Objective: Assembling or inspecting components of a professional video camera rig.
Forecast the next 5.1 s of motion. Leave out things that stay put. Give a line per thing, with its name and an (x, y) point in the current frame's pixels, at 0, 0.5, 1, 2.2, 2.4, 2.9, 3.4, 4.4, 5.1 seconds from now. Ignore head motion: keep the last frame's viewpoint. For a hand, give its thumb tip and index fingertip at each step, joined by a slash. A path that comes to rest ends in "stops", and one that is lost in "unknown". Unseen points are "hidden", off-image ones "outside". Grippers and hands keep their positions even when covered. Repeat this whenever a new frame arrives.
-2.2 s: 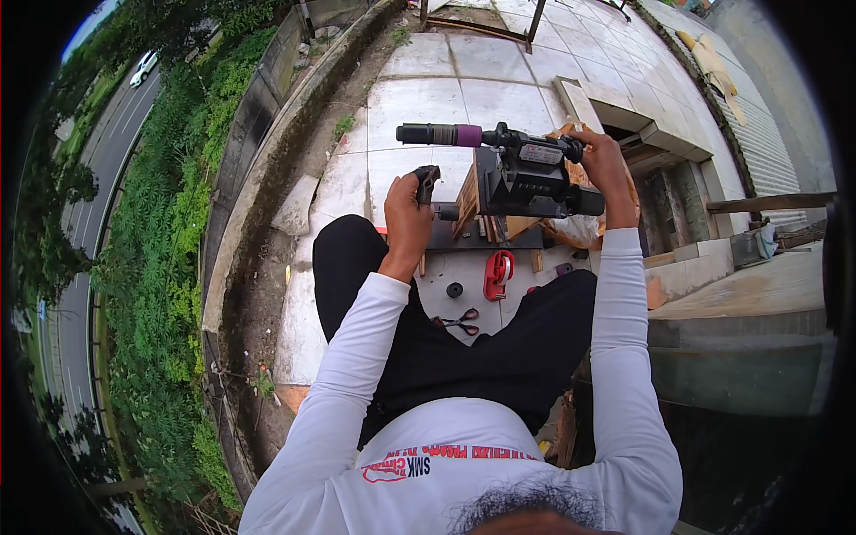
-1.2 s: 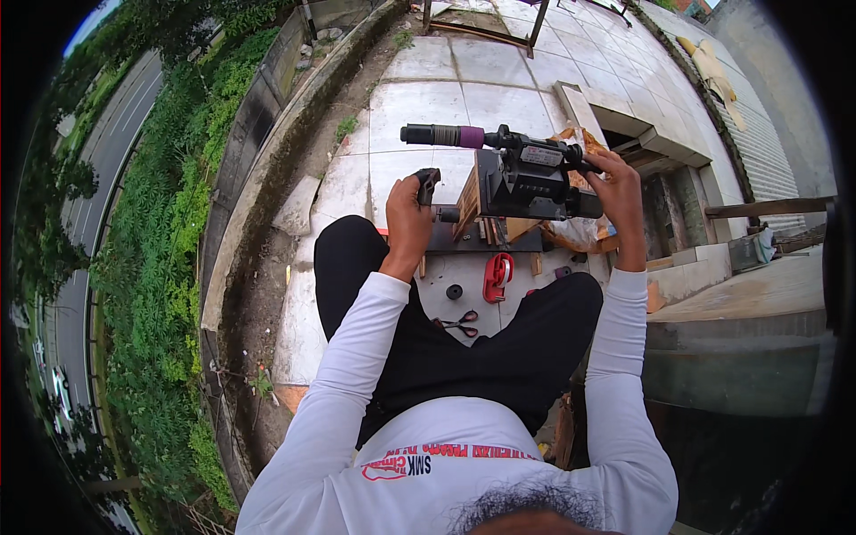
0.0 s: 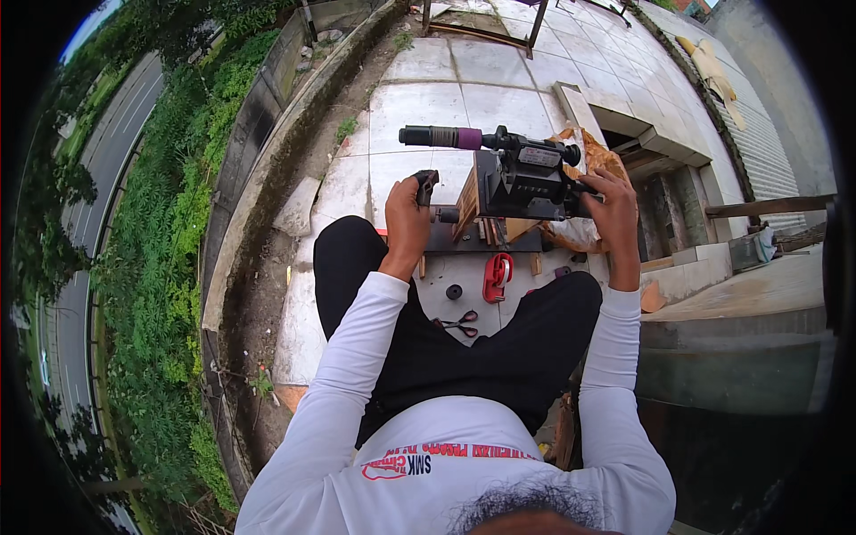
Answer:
black crank handle of winding machine: (583, 187) (573, 150) (572, 189) (571, 164) (569, 187) (584, 183) (572, 150) (585, 175) (570, 161)
right hand: (586, 194)/(585, 175) (571, 151)/(568, 139) (561, 189)/(559, 178) (560, 169)/(560, 161) (560, 188)/(558, 176) (585, 189)/(585, 171) (568, 151)/(566, 140) (586, 179)/(585, 163) (559, 167)/(559, 156)

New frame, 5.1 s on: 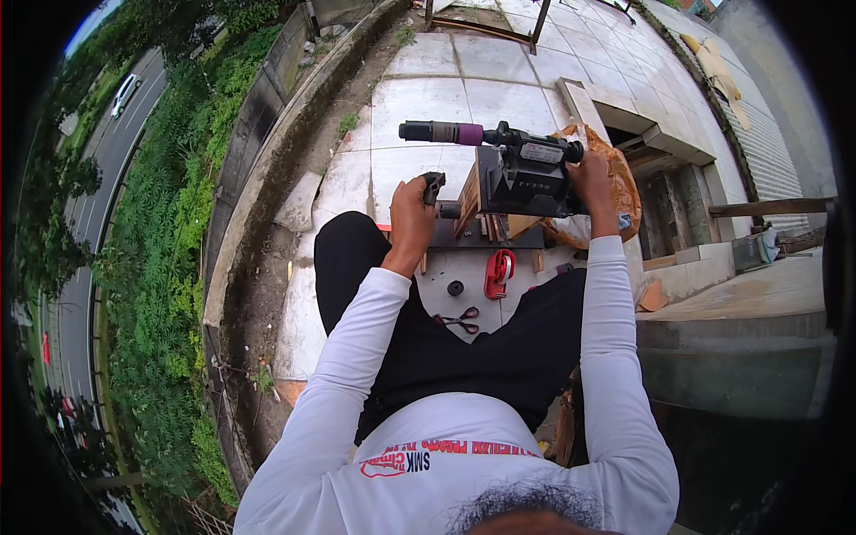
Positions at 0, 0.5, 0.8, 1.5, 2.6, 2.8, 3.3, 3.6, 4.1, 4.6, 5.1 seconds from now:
black crank handle of winding machine: (574, 158) (581, 199) (591, 164) (575, 163) (577, 146) (571, 157) (578, 200) (590, 177) (574, 147) (573, 156) (574, 184)
right hand: (564, 164)/(563, 153) (577, 203)/(575, 186) (590, 171)/(589, 154) (563, 167)/(562, 158) (576, 146)/(575, 133) (563, 158)/(563, 149) (571, 202)/(569, 188) (588, 184)/(586, 167) (570, 147)/(570, 135) (562, 157)/(565, 147) (559, 181)/(558, 172)

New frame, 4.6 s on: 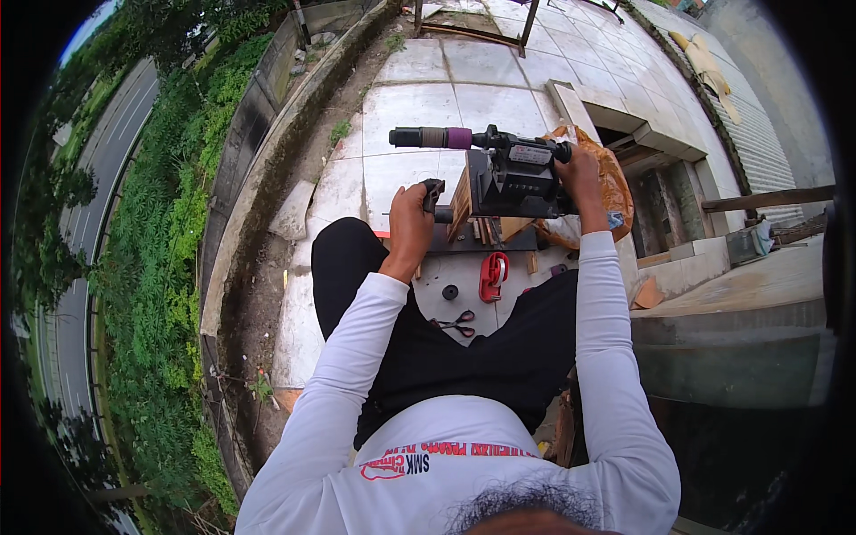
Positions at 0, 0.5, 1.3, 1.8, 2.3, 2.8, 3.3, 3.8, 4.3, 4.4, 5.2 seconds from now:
black crank handle of winding machine: (562, 156) (563, 184) (580, 152) (564, 156) (564, 196) (579, 163) (564, 155) (565, 198) (580, 160) (579, 152) (563, 194)
right hand: (551, 158)/(553, 149) (549, 182)/(547, 173) (573, 157)/(571, 142) (553, 158)/(551, 150) (556, 198)/(553, 185) (578, 171)/(576, 153) (553, 158)/(552, 149) (558, 201)/(555, 191) (577, 165)/(575, 147) (574, 157)/(572, 141) (556, 197)/(552, 184)

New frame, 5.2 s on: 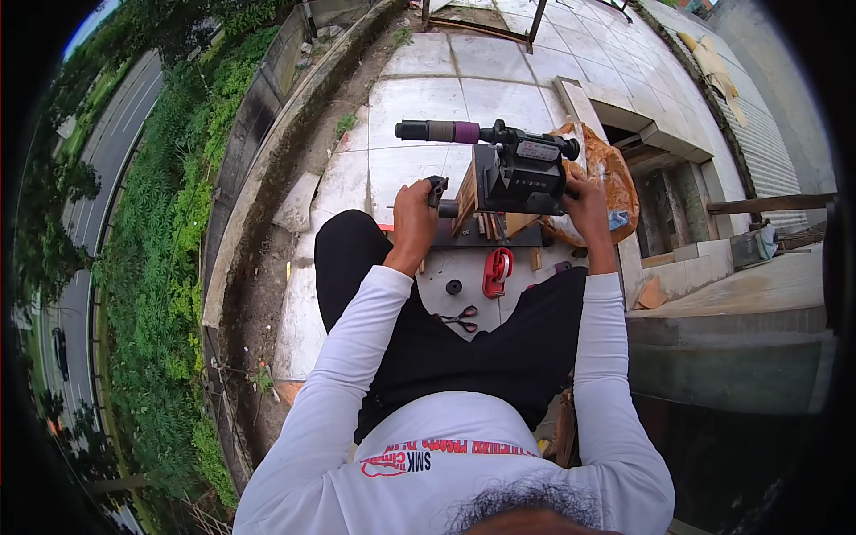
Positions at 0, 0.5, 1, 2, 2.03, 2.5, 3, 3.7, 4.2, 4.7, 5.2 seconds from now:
black crank handle of winding machine: (570, 191) (587, 156) (571, 151) (586, 145) (583, 142) (571, 163) (586, 193) (572, 149) (572, 194) (589, 154) (573, 150)
left hand: (427, 201)/(439, 183) (425, 202)/(438, 184) (427, 199)/(436, 188) (426, 200)/(437, 184) (427, 200)/(437, 184) (427, 198)/(434, 190) (425, 200)/(434, 188) (428, 201)/(438, 186) (425, 201)/(430, 192) stops
right hand: (562, 194)/(559, 180) (584, 161)/(581, 144) (560, 156)/(559, 144) (582, 148)/(579, 132) (581, 145)/(578, 130) (559, 170)/(559, 160) (578, 195)/(575, 179) (561, 155)/(558, 143) (564, 198)/(563, 186) (585, 158)/(585, 145) (561, 158)/(561, 147)

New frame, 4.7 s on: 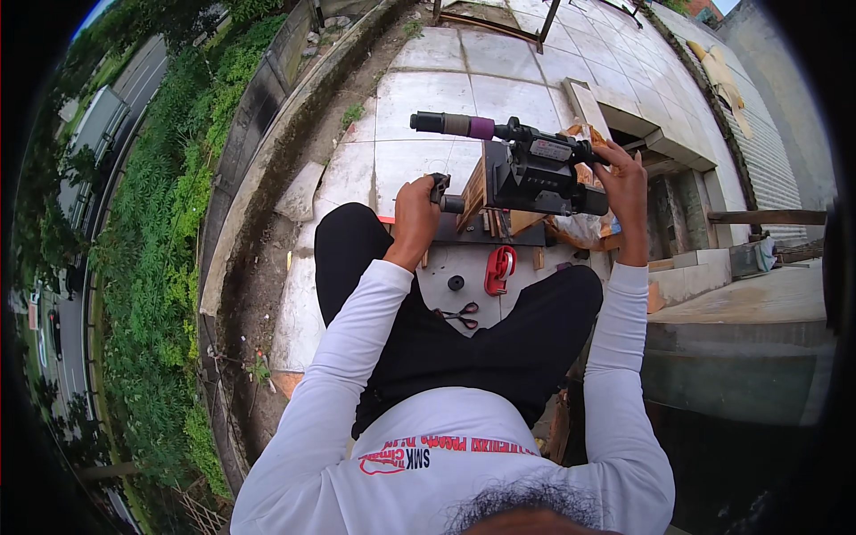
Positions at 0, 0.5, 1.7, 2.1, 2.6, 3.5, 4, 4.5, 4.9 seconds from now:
black crank handle of winding machine: (598, 158) (582, 152) (587, 152) (579, 197) (597, 154) (582, 199) (595, 148) (583, 159) (582, 200)
right hand: (594, 161)/(595, 148) (570, 160)/(569, 148) (571, 154)/(572, 145) (571, 198)/(571, 187) (592, 158)/(593, 143) (576, 201)/(575, 189) (591, 153)/(591, 138) (565, 171)/(567, 162) (577, 203)/(576, 189)

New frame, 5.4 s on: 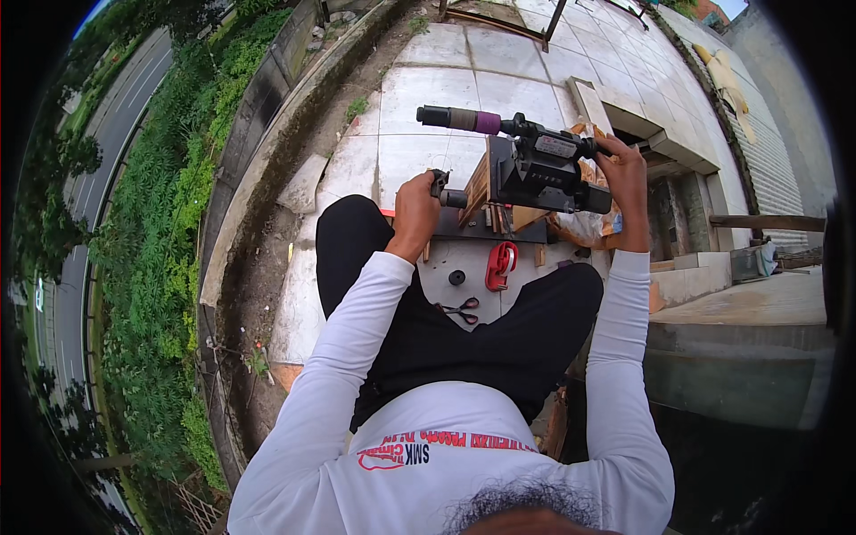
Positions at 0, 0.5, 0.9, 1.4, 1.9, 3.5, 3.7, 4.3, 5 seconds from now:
black crank handle of winding machine: (598, 147) (583, 154) (588, 197) (596, 141) (585, 177) (587, 199) (597, 177) (588, 150) (593, 196)
right hand: (594, 151)/(595, 138) (571, 167)/(570, 158) (581, 198)/(580, 185) (590, 144)/(589, 131) (571, 179)/(571, 168) (578, 198)/(578, 186) (595, 181)/(596, 166) (575, 151)/(574, 139) (586, 198)/(584, 183)

